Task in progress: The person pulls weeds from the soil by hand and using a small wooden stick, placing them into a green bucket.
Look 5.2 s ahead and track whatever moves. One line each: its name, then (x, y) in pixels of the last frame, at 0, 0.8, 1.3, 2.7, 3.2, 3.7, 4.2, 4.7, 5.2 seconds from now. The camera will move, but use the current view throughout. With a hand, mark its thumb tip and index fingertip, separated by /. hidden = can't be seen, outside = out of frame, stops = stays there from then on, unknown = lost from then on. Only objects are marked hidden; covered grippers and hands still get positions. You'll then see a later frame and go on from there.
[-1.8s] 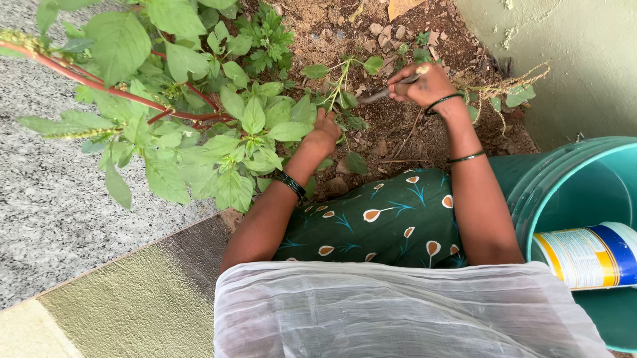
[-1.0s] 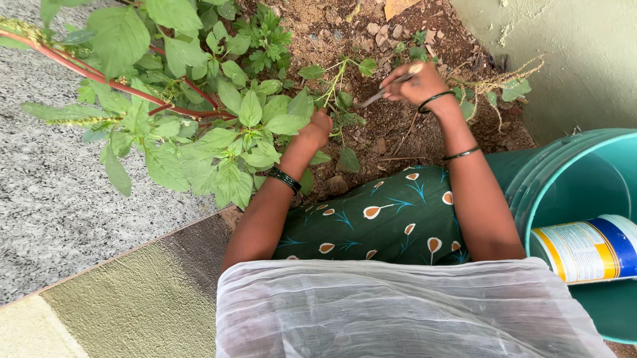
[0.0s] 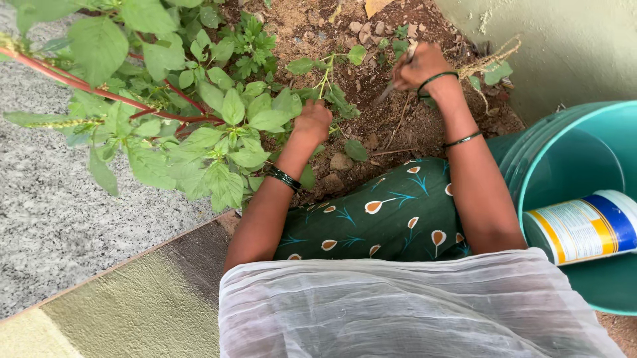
small wooden stick: (396, 78) (447, 76) (447, 87) (452, 31) (461, 2) (467, 5) outside outside outside
uprooted weed with long pale roots: (488, 66) (488, 66) (503, 79) (346, 54) (345, 28) (344, 40) (356, 29) stops
leafy green weed sprig: (327, 77) (348, 71) (332, 49) stops
left hand: (318, 130)/(322, 118) (368, 117)/(372, 117) (440, 95)/(454, 60) (344, 78)/(351, 67) (357, 51)/(354, 48) (362, 48)/(367, 47) (367, 42)/(371, 45) (368, 43)/(371, 46) (374, 45)/(372, 47)
right hand: (399, 67)/(401, 74) (444, 76)/(452, 88) (445, 96)/(454, 96) (440, 29)/(437, 34) (449, 13)/(445, 14) outside outside outside (451, 4)/outside

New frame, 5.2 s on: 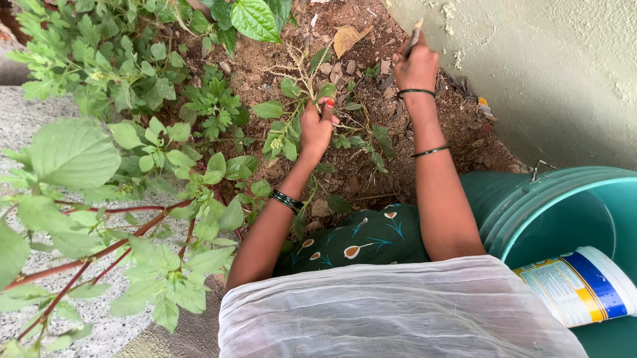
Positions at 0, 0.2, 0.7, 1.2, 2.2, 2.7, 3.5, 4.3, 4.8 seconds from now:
small wooden stick: (410, 46) (415, 46) (416, 72) (416, 96) (431, 104) (428, 107) (444, 103) (433, 94) (420, 101)
uprooted weed with long pale roots: (307, 89) (306, 93) (308, 109) (297, 133) (305, 164) (293, 163) (284, 108) (277, 121) (277, 137)
left hand: (330, 103)/(330, 102) (331, 109)/(330, 104) (339, 128)/(341, 124) (322, 144)/(331, 138) (327, 171)/(327, 166) (323, 155)/(345, 143) (331, 129)/(336, 137) (327, 137)/(341, 141) (330, 142)/(338, 141)
right hand: (403, 51)/(404, 44) (403, 59)/(405, 56) (405, 73)/(408, 75) (406, 90)/(405, 96) (425, 98)/(422, 104) (429, 101)/(428, 108) (440, 98)/(434, 104) (439, 90)/(431, 87) (423, 97)/(415, 98)

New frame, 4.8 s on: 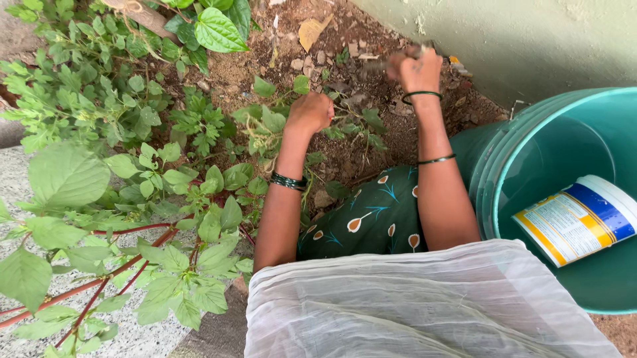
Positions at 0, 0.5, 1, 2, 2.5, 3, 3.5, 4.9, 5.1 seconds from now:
small wooden stick: (400, 60) (395, 73) (394, 76) (394, 65) (391, 58) (391, 64) (355, 65) (314, 107) (314, 108)
uprooted weed with long pale roots: (273, 124) (271, 137) (267, 143) (272, 150) (279, 152) (276, 154) (346, 156) (369, 187) (369, 187)
left hand: (323, 119)/(331, 117) (314, 123)/(318, 122) (312, 118)/(315, 111) (318, 122)/(318, 118) (314, 137)/(317, 130) (312, 131)/(314, 123) (359, 136)/(352, 123) (321, 180)/(315, 175) (318, 182)/(308, 174)
right hand: (402, 54)/(395, 58) (407, 59)/(395, 64) (405, 56)/(394, 65) (392, 35)/(396, 57) (383, 36)/(393, 52) (381, 38)/(392, 59) (354, 65)/(353, 61) (303, 120)/(304, 114) (303, 124)/(316, 119)

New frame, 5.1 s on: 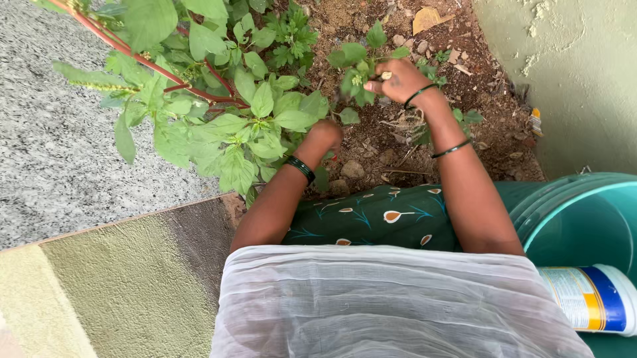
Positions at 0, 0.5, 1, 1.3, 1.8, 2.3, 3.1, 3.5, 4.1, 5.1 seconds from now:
small wooden stick: (382, 78) (346, 93) (350, 85) (353, 80) (353, 82) (355, 83) (368, 76) (363, 78) (351, 76) (339, 111)
left hand: (334, 153)/(329, 142) (320, 127)/(317, 114) (310, 122)/(305, 104) (309, 126)/(305, 111) (316, 134)/(315, 123) (314, 141)/(315, 134) (314, 143)/(316, 136) (313, 142)/(317, 134) (310, 137)/(315, 127) (298, 131)/(300, 115)
right hand: (365, 85)/(377, 90) (343, 92)/(345, 89) (345, 85)/(347, 86) (343, 75)/(348, 81) (345, 74)/(351, 78) (347, 81)/(357, 89) (363, 60)/(362, 71) (360, 60)/(359, 70) (344, 76)/(346, 77) (341, 99)/(338, 104)

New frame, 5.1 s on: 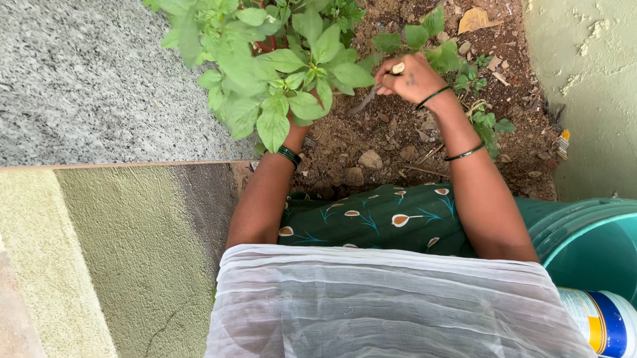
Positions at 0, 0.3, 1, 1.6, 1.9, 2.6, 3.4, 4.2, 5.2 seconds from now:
small wooden stick: (376, 88) (371, 97) (373, 88) (395, 74) (382, 54) (400, 40) (405, 57) (391, 111) (452, 109)
left hand: (323, 106)/(329, 91) (323, 106)/(330, 90) (326, 110)/(336, 94) (326, 121)/(341, 106) (331, 135)/(348, 126) (331, 133)/(350, 130) (336, 131)/(350, 128) (353, 134)/(355, 127) (410, 92)/(411, 85)
right hand: (382, 76)/(377, 81) (373, 91)/(370, 96) (374, 87)/(374, 92) (409, 66)/(393, 72) (386, 54)/(375, 53) (404, 39)/(395, 39) (401, 61)/(406, 61) (398, 103)/(396, 104) (452, 105)/(453, 105)

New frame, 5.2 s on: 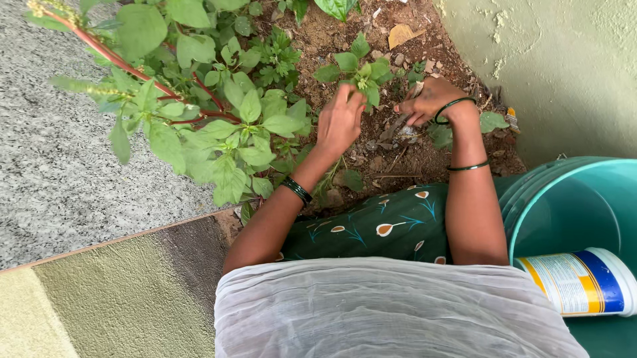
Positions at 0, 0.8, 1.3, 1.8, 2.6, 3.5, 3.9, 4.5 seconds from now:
small wooden stick: (404, 112) (406, 89) (437, 67) (431, 62) (415, 63) (450, 57) (438, 62) (445, 66)
leafy green weed sprig: (356, 73) (347, 101) stops
left hand: (362, 108)/(360, 102) (332, 142)/(333, 139) (332, 138)/(330, 136) (328, 140)/(328, 135) (330, 137)/(331, 139) stops
right hand: (401, 109)/(404, 108) (403, 88)/(400, 90) (433, 58)/(427, 61) (435, 50)/(425, 58) (410, 56)/(409, 61) (453, 41)/(450, 53) (450, 50)/(438, 59) (450, 56)/(439, 64)

